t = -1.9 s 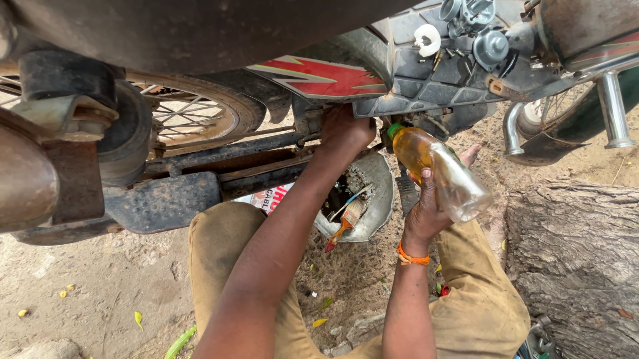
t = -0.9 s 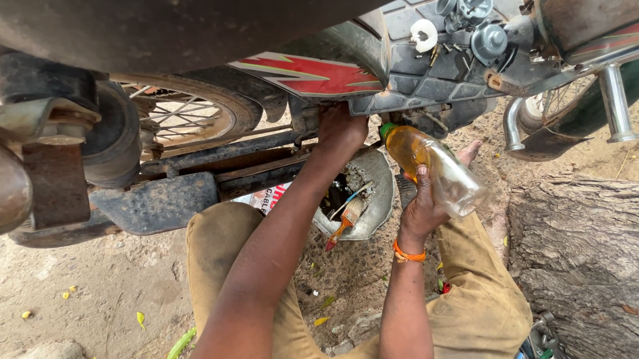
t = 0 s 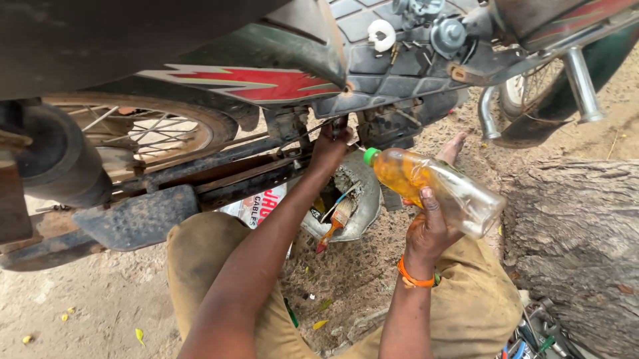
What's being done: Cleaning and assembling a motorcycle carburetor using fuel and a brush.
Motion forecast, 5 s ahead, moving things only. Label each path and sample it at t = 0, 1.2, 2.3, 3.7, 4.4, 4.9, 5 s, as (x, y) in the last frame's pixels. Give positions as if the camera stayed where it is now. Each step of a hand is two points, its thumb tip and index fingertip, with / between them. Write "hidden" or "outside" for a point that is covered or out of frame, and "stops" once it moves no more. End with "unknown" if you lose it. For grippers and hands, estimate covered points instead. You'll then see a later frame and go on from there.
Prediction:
clear plastic fuel bottle with green cap: (435, 190) (454, 197) (463, 210) (450, 217) (417, 236) stops
black throttle cable with carburetor cap and spring: (337, 135) (354, 147) (345, 161) (320, 188) (321, 205) stops
left hand: (350, 134)/(349, 133) (374, 153)/(363, 147) (351, 161)/(351, 165) (331, 201)/(330, 187) (334, 210)/(331, 199) stops
right hand: (429, 192)/(461, 180) (447, 197)/(485, 187) (448, 207)/(503, 174) (453, 219)/(460, 202) (417, 241)/(439, 223) (421, 242)/(442, 223) (423, 242)/(443, 224)

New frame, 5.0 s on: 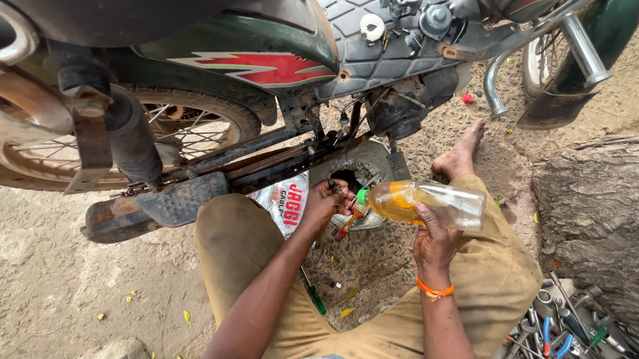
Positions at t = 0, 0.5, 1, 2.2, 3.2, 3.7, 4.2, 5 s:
clear plastic fuel bottle with green cap: (423, 204) (421, 204) (424, 206) (442, 211) (401, 237) (403, 244) (412, 239) (412, 239)
black throttle cable with carburetor cap and spring: (333, 186) (331, 182) (333, 181) (349, 191) (348, 189) (349, 191) (353, 193) (356, 194)
left hand: (346, 191)/(345, 187) (339, 182)/(338, 194) (341, 180)/(338, 202) (361, 199)/(361, 190) (344, 187)/(353, 178) (345, 186)/(356, 180) (347, 188)/(360, 183) (352, 186)/(364, 179)
right hand: (423, 208)/(443, 192) (423, 207)/(442, 193) (425, 207)/(443, 194) (441, 214)/(470, 195) (413, 229)/(403, 229) (435, 229)/(431, 233) (362, 200)/(364, 189) (360, 204)/(360, 199)

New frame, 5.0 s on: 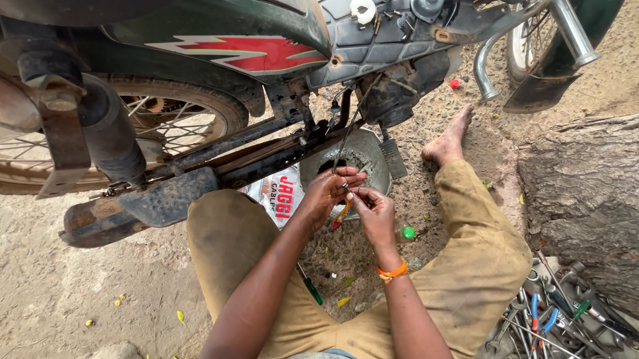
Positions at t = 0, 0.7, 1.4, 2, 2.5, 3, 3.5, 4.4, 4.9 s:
black throttle cable with carburetor cap and spring: (345, 186) (347, 186) (351, 188) (347, 186) (350, 184) (348, 183) (350, 182) (357, 183) (360, 183)
left hand: (341, 179)/(353, 171) (345, 179)/(360, 175) (346, 181)/(361, 176) (354, 190)/(345, 187) (359, 195)/(348, 183) (358, 190)/(347, 187) (355, 191)/(346, 187) (358, 191)/(359, 187) (359, 189)/(363, 184)
right hand: (349, 197)/(349, 192) (351, 192)/(350, 189) (354, 191)/(353, 192) (357, 193)/(358, 192) (360, 193)/(361, 187) (354, 196)/(360, 185) (354, 189)/(358, 180) (369, 190)/(369, 186) (369, 192)/(372, 190)

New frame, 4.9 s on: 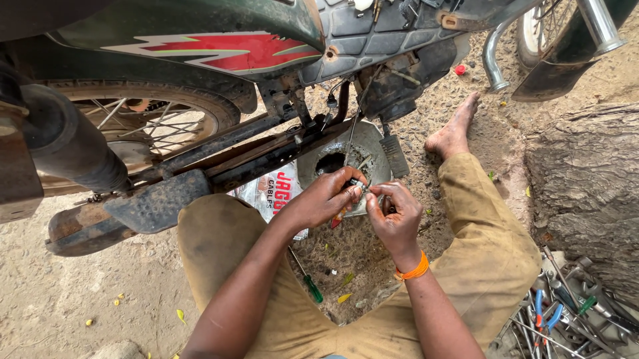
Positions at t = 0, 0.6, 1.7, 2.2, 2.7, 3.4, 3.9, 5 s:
left hand: (359, 191)/(363, 186) (357, 190)/(358, 183) (359, 190)/(358, 168) (355, 198)/(357, 181) (345, 183)/(355, 172) (346, 163)/(345, 151) (348, 158)/(355, 159) (345, 160)/(348, 156)
right hand: (370, 194)/(373, 193) (367, 190)/(362, 194) (370, 190)/(373, 197) (362, 193)/(364, 200) (366, 194)/(367, 202) (351, 195)/(355, 188) (364, 180)/(354, 189) (369, 199)/(368, 192)

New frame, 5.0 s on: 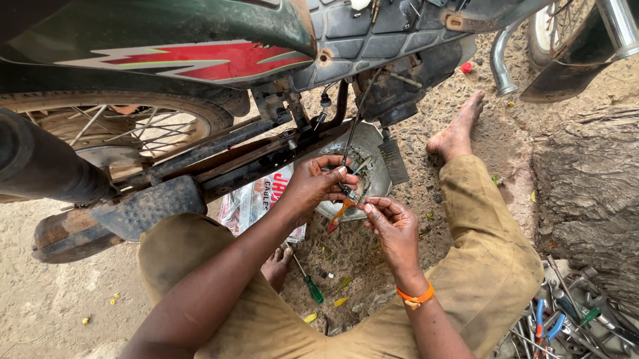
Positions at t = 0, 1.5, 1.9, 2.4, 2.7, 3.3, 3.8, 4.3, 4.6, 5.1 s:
left hand: (343, 167)/(347, 163) (345, 181)/(344, 153) (355, 203)/(354, 183) (361, 205)/(358, 189) (361, 207)/(358, 188) (359, 204)/(356, 190) (357, 207)/(353, 184) (363, 211)/(354, 184) (358, 205)/(353, 184) (358, 209)/(353, 185)

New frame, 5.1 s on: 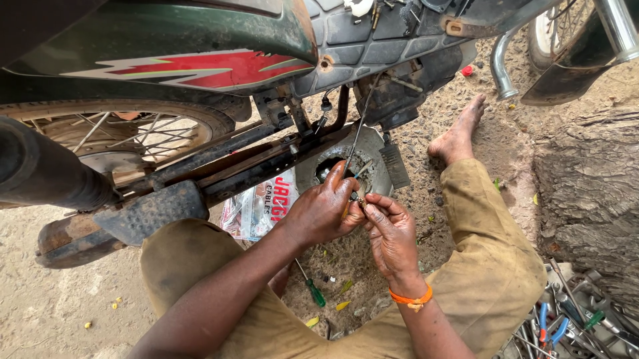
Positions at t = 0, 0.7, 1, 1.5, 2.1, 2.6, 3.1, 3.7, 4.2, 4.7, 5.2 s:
left hand: (359, 210)/(354, 186) (357, 208)/(352, 185) (352, 206)/(349, 184) (366, 207)/(356, 181) (367, 207)/(357, 189) (363, 208)/(364, 185) (357, 204)/(362, 186) (352, 211)/(358, 197) (353, 217)/(360, 199) (335, 204)/(348, 189) (349, 204)/(351, 189)
right hand: (371, 209)/(369, 198) (366, 209)/(367, 199) (362, 207)/(361, 197) (353, 209)/(342, 201) (363, 220)/(362, 209) (371, 200)/(365, 191) (391, 198)/(376, 200) (362, 210)/(365, 217) (363, 214)/(363, 220) (366, 207)/(358, 198) (368, 208)/(366, 212)

